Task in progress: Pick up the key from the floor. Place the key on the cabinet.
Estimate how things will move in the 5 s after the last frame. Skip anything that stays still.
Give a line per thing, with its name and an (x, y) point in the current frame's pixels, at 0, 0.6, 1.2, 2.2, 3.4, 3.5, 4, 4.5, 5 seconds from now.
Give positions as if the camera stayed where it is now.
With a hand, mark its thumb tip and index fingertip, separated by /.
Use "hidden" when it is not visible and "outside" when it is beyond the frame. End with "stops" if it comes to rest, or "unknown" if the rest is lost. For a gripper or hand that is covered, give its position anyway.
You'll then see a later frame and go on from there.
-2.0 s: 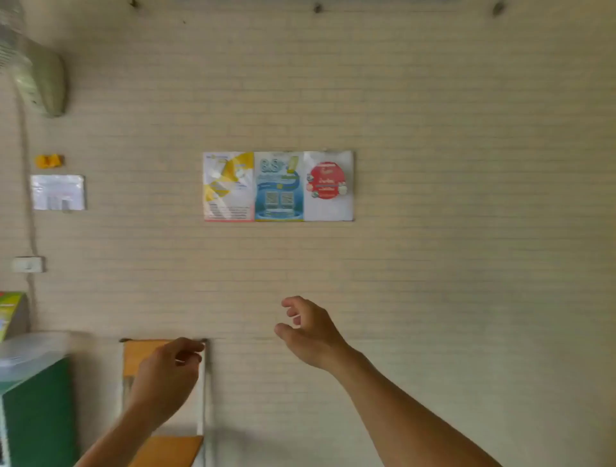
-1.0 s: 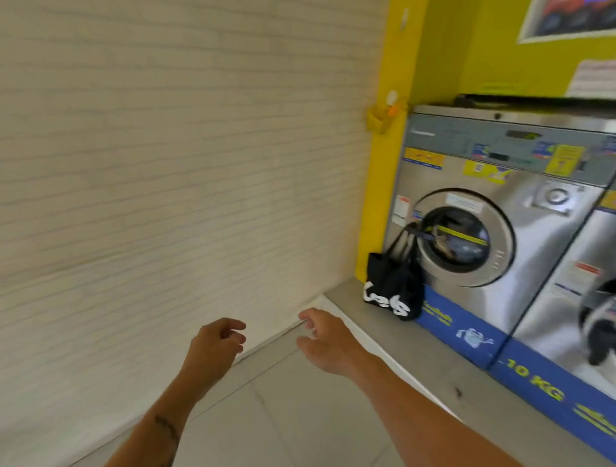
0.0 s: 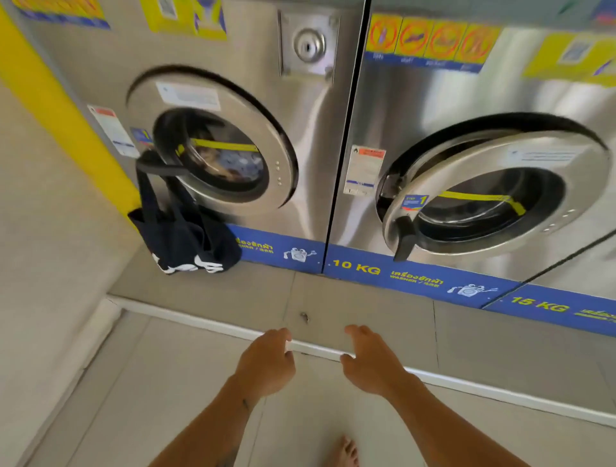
small bunch of metal keys: (304, 317) (304, 317) hidden outside hidden hidden hidden hidden hidden
left hand: (289, 349)/(293, 334) (311, 325)/(306, 310) (298, 318)/(301, 312) outside unknown
right hand: (345, 352)/(345, 327) (323, 326)/(327, 308) (324, 323)/(325, 308) (143, 452)/(141, 377) unknown

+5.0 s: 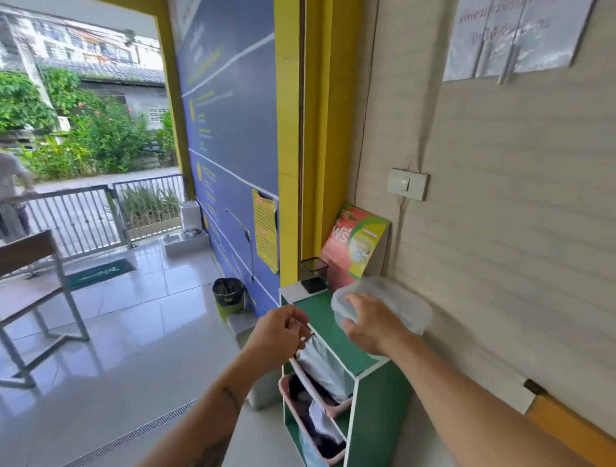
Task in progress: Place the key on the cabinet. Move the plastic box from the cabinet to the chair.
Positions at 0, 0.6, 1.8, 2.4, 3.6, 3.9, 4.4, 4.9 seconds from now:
small bunch of metal keys: (304, 362) (304, 283) (322, 307) stops
clear plastic box lid: (385, 301) (385, 301) (385, 301) (385, 301) (385, 301) (379, 306) (383, 299) (433, 335)
left hand: (286, 328)/(306, 328) (302, 280)/(308, 279) (329, 305)/(336, 301) (333, 307)/(343, 293) (338, 282)/(347, 280) (350, 288)/(357, 277) (356, 282)/(362, 266) (388, 322)/(395, 296)
right hand: (346, 317)/(349, 297) (333, 294)/(348, 284) (333, 306)/(351, 284) (334, 302)/(354, 282) (366, 293)/(385, 283) (387, 310)/(417, 312) (394, 302)/(423, 301) (442, 358)/(484, 353)

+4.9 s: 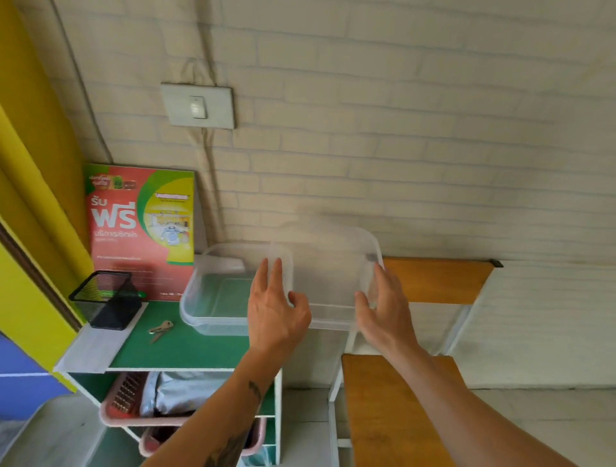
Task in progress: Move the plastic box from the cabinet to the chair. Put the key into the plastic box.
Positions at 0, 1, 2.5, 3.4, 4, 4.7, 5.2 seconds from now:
small bunch of metal keys: (161, 330) (161, 330) (161, 330) (170, 330) (176, 330) (244, 285) (248, 304)
clear plastic box lid: (329, 274) (400, 406) (388, 413) stops
left hand: (300, 296)/(283, 262) (382, 418)/(373, 394) (313, 343)/(322, 328) (166, 341)/(178, 318) (162, 335)/(171, 326) (235, 285)/(241, 279) (222, 284)/(236, 275)
right hand: (363, 291)/(381, 263) (418, 420)/(426, 398) (364, 327)/(361, 299) (270, 286)/(283, 270) (268, 291)/(285, 268) stops

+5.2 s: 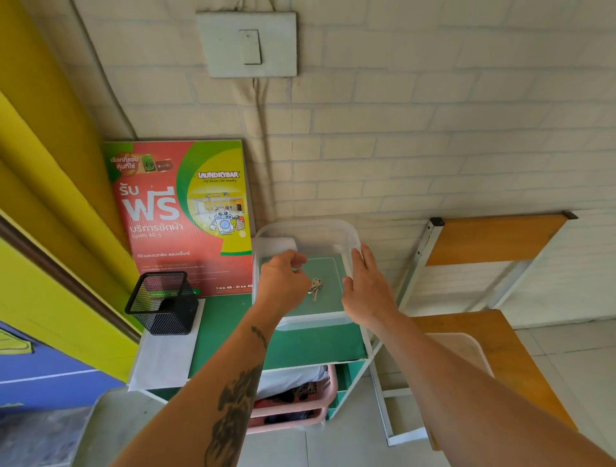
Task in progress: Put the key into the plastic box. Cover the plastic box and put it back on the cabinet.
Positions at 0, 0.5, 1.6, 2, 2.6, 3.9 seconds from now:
clear plastic box lid: (454, 361) (454, 361) (454, 361) (455, 370) (497, 333) (311, 263)
left hand: (293, 274)/(304, 260) (307, 281)/(324, 269) (461, 392)/(440, 368) (449, 389)/(429, 365) (473, 338)/(463, 310) (274, 276)/(263, 248)
right hand: (345, 276)/(354, 247) (375, 272)/(384, 246) (493, 387)/(495, 366) (478, 386)/(485, 365) (534, 342)/(535, 326) (337, 269)/(350, 246)

